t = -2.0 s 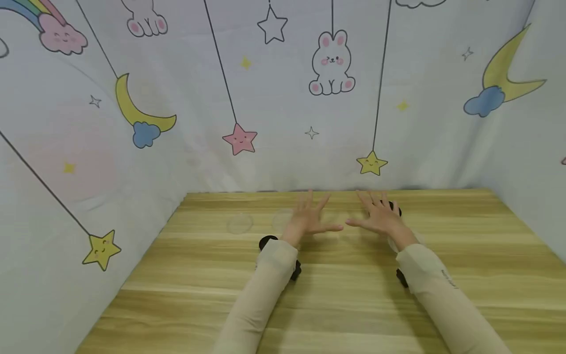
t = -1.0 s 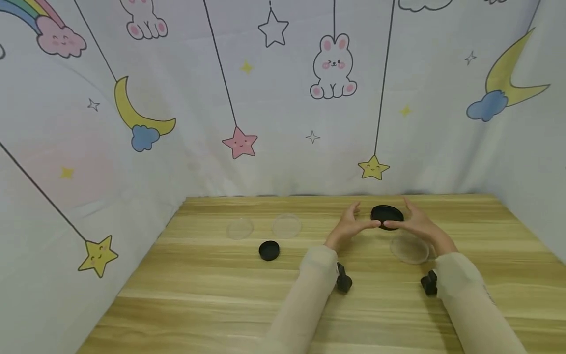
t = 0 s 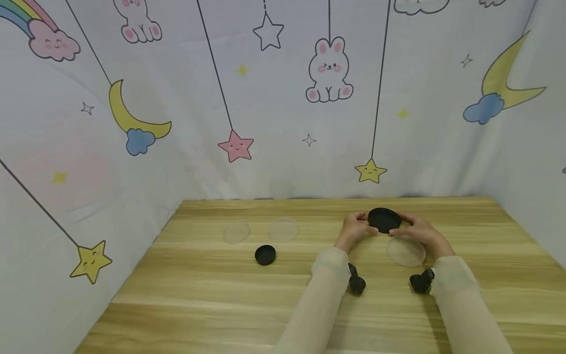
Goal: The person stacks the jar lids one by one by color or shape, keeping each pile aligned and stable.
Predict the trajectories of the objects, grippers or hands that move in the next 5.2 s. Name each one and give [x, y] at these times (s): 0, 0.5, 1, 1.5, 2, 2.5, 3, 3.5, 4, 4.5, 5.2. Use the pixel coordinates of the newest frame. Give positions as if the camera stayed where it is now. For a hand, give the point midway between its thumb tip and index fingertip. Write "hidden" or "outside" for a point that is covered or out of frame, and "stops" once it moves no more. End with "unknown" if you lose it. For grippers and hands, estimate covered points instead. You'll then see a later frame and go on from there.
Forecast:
large black lid: [384, 220] [382, 221] [381, 218] [370, 220] [369, 231] [369, 246] [366, 255] [366, 259] stops
left hand: [366, 220] [366, 221] [365, 217] [352, 217] [354, 226] [356, 242] [353, 252] [352, 254] [354, 258] [354, 257] [351, 247]

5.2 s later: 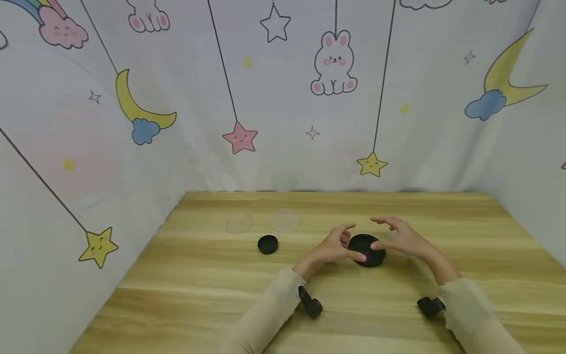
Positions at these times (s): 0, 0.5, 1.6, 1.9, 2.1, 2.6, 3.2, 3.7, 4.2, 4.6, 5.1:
small black lid: [268, 244] [268, 244] [268, 244] [268, 244] [269, 244] [269, 245] [271, 238] [283, 209] [316, 199] [350, 202] [369, 217]
left hand: [352, 238] [300, 214] [257, 231] [257, 236] [257, 240] [260, 244] [263, 239] [274, 211] [306, 201] [339, 204] [358, 217]
right hand: [363, 230] [321, 208] [275, 235] [274, 239] [270, 241] [270, 242] [272, 234] [286, 208] [318, 198] [351, 201] [370, 216]

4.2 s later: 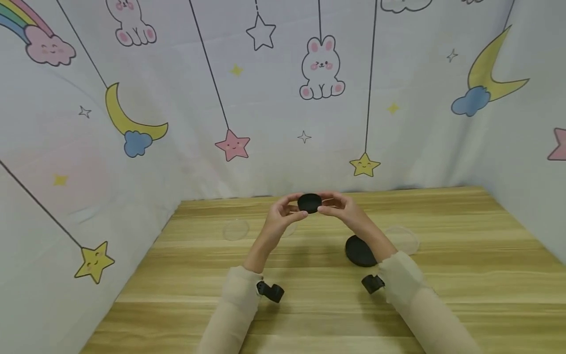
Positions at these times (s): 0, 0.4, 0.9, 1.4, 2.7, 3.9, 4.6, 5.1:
small black lid: [310, 203] [343, 204] [363, 218] [363, 234] [363, 248] stops
left hand: [300, 204] [333, 206] [352, 218] [354, 232] [354, 247] [361, 230] [383, 240] [383, 241]
right hand: [313, 202] [345, 203] [364, 216] [365, 230] [362, 245] [391, 228] [406, 239] [403, 241]

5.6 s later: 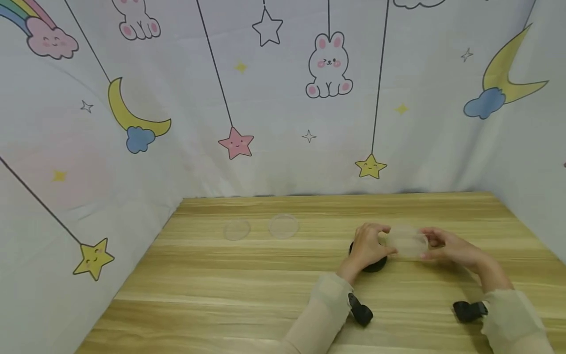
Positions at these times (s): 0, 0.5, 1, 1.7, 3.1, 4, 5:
large clear lid: [407, 244] [407, 231] [402, 222] [375, 204] [303, 244] [304, 255] [305, 254]
left hand: [387, 238] [386, 228] [381, 221] [354, 203] [289, 244] [290, 256] [284, 225]
right hand: [410, 240] [411, 230] [407, 220] [380, 205] [307, 244] [308, 254] [301, 220]

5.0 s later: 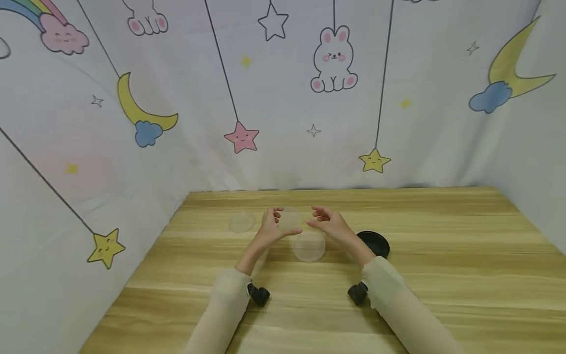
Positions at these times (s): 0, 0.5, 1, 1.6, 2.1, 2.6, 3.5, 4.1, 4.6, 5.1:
medium clear lid: [289, 219] [289, 219] [288, 218] [289, 218] [293, 202] [305, 196] [313, 214] [310, 230] [307, 239] [308, 244]
left hand: [288, 217] [279, 210] [274, 219] [277, 219] [280, 201] [290, 197] [301, 211] [299, 227] [297, 238] [298, 243]
right hand: [305, 213] [299, 212] [295, 216] [295, 215] [301, 201] [313, 195] [320, 214] [319, 227] [315, 237] [315, 241]

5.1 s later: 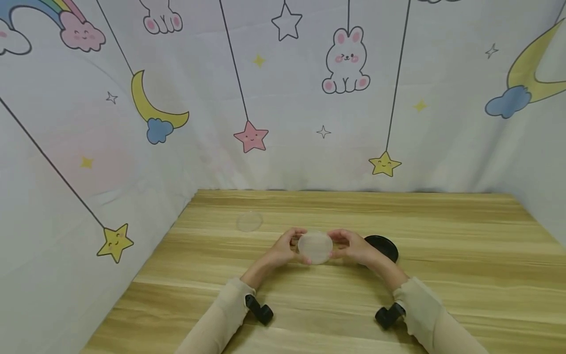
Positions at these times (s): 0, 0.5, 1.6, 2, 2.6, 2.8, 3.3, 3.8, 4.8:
left hand: [305, 245] [305, 245] [302, 238] [276, 211] [228, 210] [230, 212] [234, 219] [238, 222] [242, 219]
right hand: [321, 243] [321, 243] [321, 235] [307, 212] [261, 211] [258, 213] [259, 220] [257, 224] [258, 218]

